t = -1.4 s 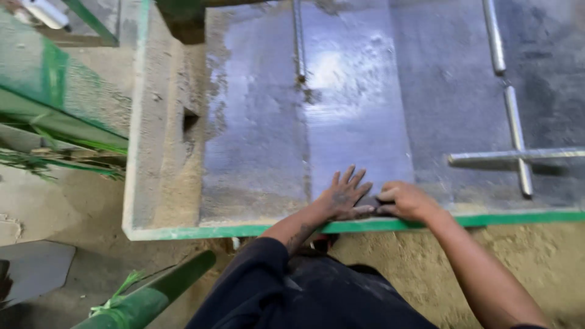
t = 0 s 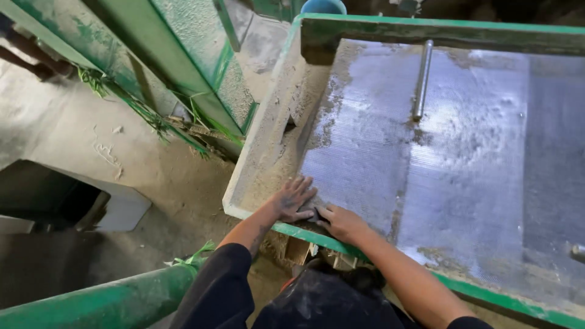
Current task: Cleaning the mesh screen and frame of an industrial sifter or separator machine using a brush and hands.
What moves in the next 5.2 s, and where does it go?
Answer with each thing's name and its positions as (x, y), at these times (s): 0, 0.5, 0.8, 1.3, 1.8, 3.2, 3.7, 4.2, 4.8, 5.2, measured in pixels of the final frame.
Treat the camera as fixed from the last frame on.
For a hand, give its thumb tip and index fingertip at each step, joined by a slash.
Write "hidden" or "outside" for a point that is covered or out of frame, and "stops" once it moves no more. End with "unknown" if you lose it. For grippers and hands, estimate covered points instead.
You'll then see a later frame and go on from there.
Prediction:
dark wooden wire brush: (314, 212) (381, 242) (361, 224) (320, 198) (337, 197) (293, 177) (397, 208) (281, 178) (364, 225) (290, 206)
left hand: (311, 213)/(311, 185) (375, 251)/(387, 211) (356, 238)/(370, 202) (318, 210)/(329, 169) (339, 196)/(344, 164) (293, 160)/(289, 134) (399, 197)/(398, 166) (277, 168)/(276, 143) (362, 218)/(373, 189) (290, 195)/(297, 171)
right hand: (320, 228)/(319, 213) (387, 250)/(394, 244) (369, 232)/(373, 224) (334, 206)/(336, 204) (345, 204)/(349, 199) (297, 186)/(305, 183) (409, 218)/(403, 207) (290, 185)/(290, 175) (365, 230)/(371, 226) (306, 210)/(307, 208)

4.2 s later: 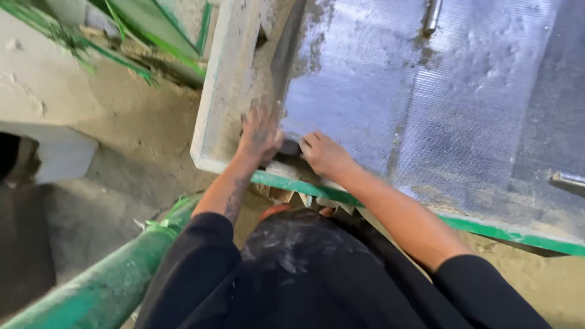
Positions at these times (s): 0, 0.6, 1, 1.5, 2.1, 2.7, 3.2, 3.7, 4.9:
dark wooden wire brush: (290, 147) (392, 197) (304, 180) (425, 203) (293, 150) (398, 188) (315, 146) (325, 149) (407, 194)
left hand: (282, 132)/(276, 99) (388, 187)/(401, 154) (302, 167)/(308, 136) (422, 193)/(441, 170) (288, 127)/(274, 99) (398, 173)/(403, 139) (312, 128)/(314, 94) (323, 132)/(325, 93) (392, 176)/(393, 139)
right hand: (303, 158)/(302, 145) (395, 204)/(401, 198) (323, 183)/(323, 180) (431, 217)/(437, 208) (317, 161)/(318, 158) (408, 204)/(412, 194) (322, 162)/(329, 157) (332, 161)/(339, 156) (419, 208)/(423, 197)

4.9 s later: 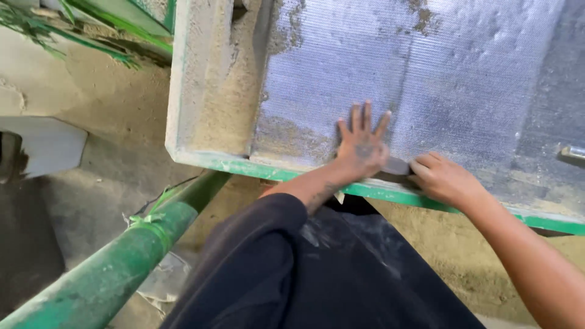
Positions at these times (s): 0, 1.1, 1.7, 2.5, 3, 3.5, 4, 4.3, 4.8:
dark wooden wire brush: (398, 167) (276, 116) (348, 140) (340, 145) (446, 152) outside (366, 318) (455, 317) outside
left hand: (382, 148)/(382, 109) (266, 98)/(255, 52) (340, 126)/(323, 90) (332, 136)/(326, 93) (442, 128)/(451, 89) (359, 107)/(354, 88) (417, 151)/(414, 131) (489, 229)/(494, 207) (512, 263)/(512, 245)
right hand: (411, 182)/(414, 170) (293, 121)/(294, 113) (365, 148)/(363, 140) (360, 155)/(359, 146) (466, 165)/(466, 154) outside (373, 322)/(360, 325) outside outside

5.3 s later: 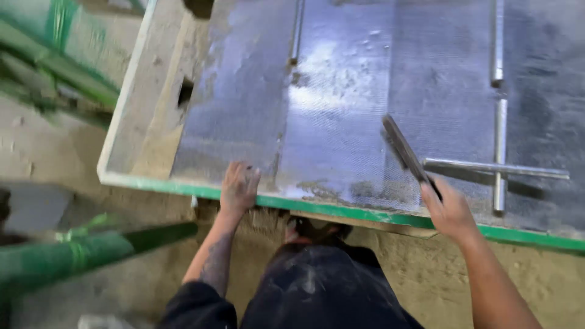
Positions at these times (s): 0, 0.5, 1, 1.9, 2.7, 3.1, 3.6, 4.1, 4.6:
dark wooden wire brush: (409, 157) (223, 136) (208, 33) (178, 114) (204, 149) (187, 138) (278, 159) (212, 146) (270, 156)
left hand: (258, 170)/(251, 162) (231, 153)/(227, 150) (163, 141)/(153, 141) (134, 129)/(116, 111) (147, 139)/(128, 115) (185, 143)/(177, 113) (275, 167)/(279, 137) (211, 137)/(213, 113) (268, 146)/(274, 125)
right hand: (424, 187)/(422, 180) (241, 143)/(243, 142) (213, 50)/(218, 53) (188, 117)/(195, 112) (220, 154)/(213, 140) (188, 141)/(194, 137) (283, 163)/(283, 151) (217, 150)/(224, 145) (269, 156)/(276, 153)

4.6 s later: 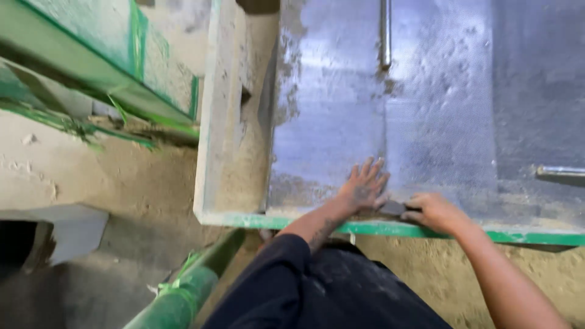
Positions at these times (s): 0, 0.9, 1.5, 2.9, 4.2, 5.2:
dark wooden wire brush: (395, 209) (358, 202) (335, 198) (359, 189) (391, 198) (409, 189)
left hand: (385, 195)/(385, 169) (383, 195)/(376, 163) (333, 188)/(322, 158) (356, 177)/(341, 144) (386, 187)/(368, 157) (403, 176)/(397, 147)
right hand: (403, 214)/(405, 208) (383, 177)/(378, 165) (344, 207)/(353, 202) (370, 197)/(369, 190) (398, 208)/(402, 202) (415, 196)/(415, 187)

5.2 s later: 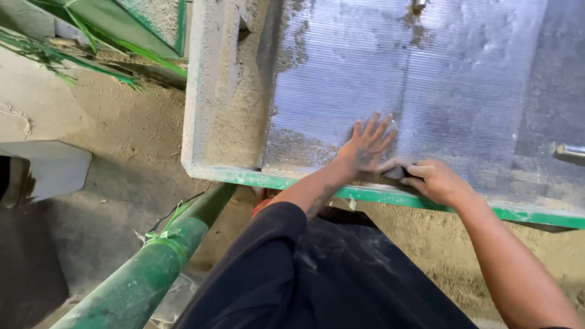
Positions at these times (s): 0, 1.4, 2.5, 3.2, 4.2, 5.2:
dark wooden wire brush: (396, 172) (315, 152) (388, 186) (306, 150) (328, 147) (334, 153)
left hand: (391, 156)/(388, 123) (311, 144)/(298, 113) (383, 178)/(393, 150) (303, 143)/(289, 109) (325, 138)/(317, 99) (317, 144)/(293, 102)
right hand: (402, 180)/(402, 170) (327, 165)/(332, 154) (394, 192)/(394, 182) (317, 161)/(320, 149) (334, 154)/(346, 148) (354, 157)/(365, 154)

